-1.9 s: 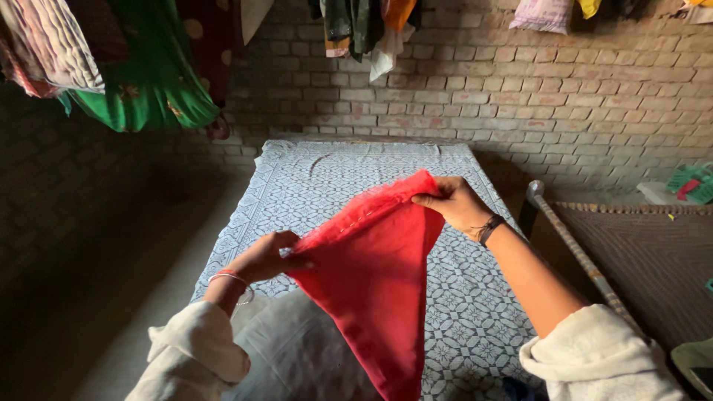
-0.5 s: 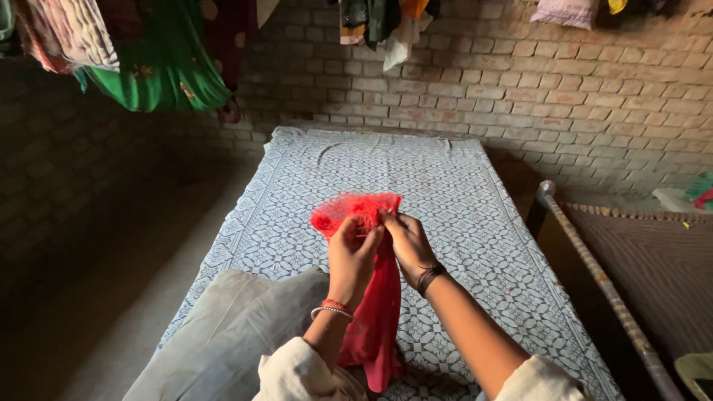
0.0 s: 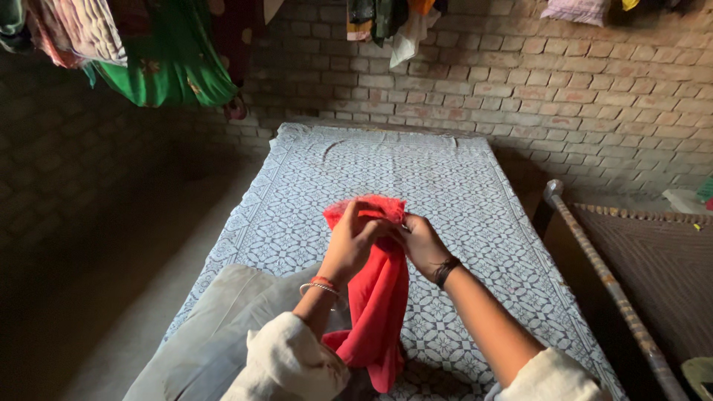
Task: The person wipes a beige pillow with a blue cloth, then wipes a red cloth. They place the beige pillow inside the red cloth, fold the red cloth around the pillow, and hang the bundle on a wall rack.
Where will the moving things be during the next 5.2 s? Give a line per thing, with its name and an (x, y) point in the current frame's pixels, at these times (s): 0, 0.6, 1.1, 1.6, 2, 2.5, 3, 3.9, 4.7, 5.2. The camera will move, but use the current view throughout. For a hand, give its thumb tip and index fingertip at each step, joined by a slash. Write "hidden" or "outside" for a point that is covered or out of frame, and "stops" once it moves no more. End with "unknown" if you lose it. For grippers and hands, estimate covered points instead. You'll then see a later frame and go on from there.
red cloth: (375, 290) (398, 281) (375, 252) (367, 256) (353, 278) (340, 285) (334, 260) (295, 363) outside outside
left hand: (377, 221)/(372, 206) (354, 240)/(354, 226) (346, 165)/(343, 162) (347, 159)/(345, 156) (360, 182)/(358, 174) (327, 232)/(312, 167) (313, 276)/(322, 267) (200, 306)/(222, 300) outside outside
right hand: (387, 223)/(378, 225) (415, 219)/(403, 218) (421, 184)/(417, 176) (397, 197)/(391, 164) (369, 220)/(359, 197) (339, 186)/(327, 172) (322, 160)/(326, 146) (309, 238)/(302, 232) outside outside

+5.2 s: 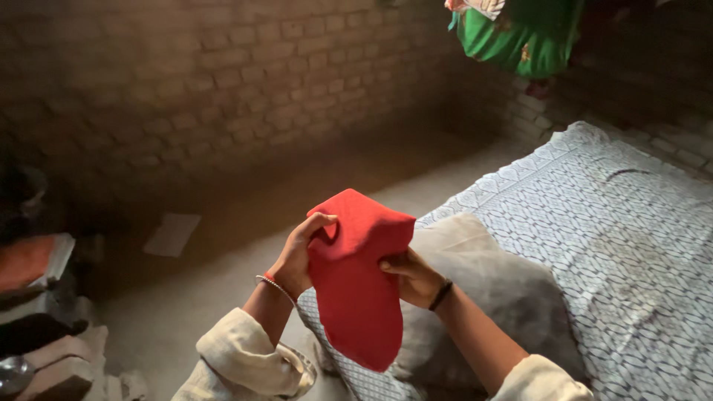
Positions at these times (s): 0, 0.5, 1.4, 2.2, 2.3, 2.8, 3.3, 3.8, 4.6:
red cloth: (356, 273) (270, 240) (228, 143) (262, 57) (267, 46) (313, 13) (400, 8) outside outside
left hand: (331, 216)/(343, 220) (242, 161)/(265, 173) (209, 96)/(224, 105) (255, 24)/(265, 30) (262, 14)/(272, 20) outside outside outside outside
right hand: (385, 262)/(367, 242) (291, 202)/(282, 197) (247, 91)/(240, 99) (276, 20)/(276, 27) (282, 11)/(283, 17) outside outside outside outside

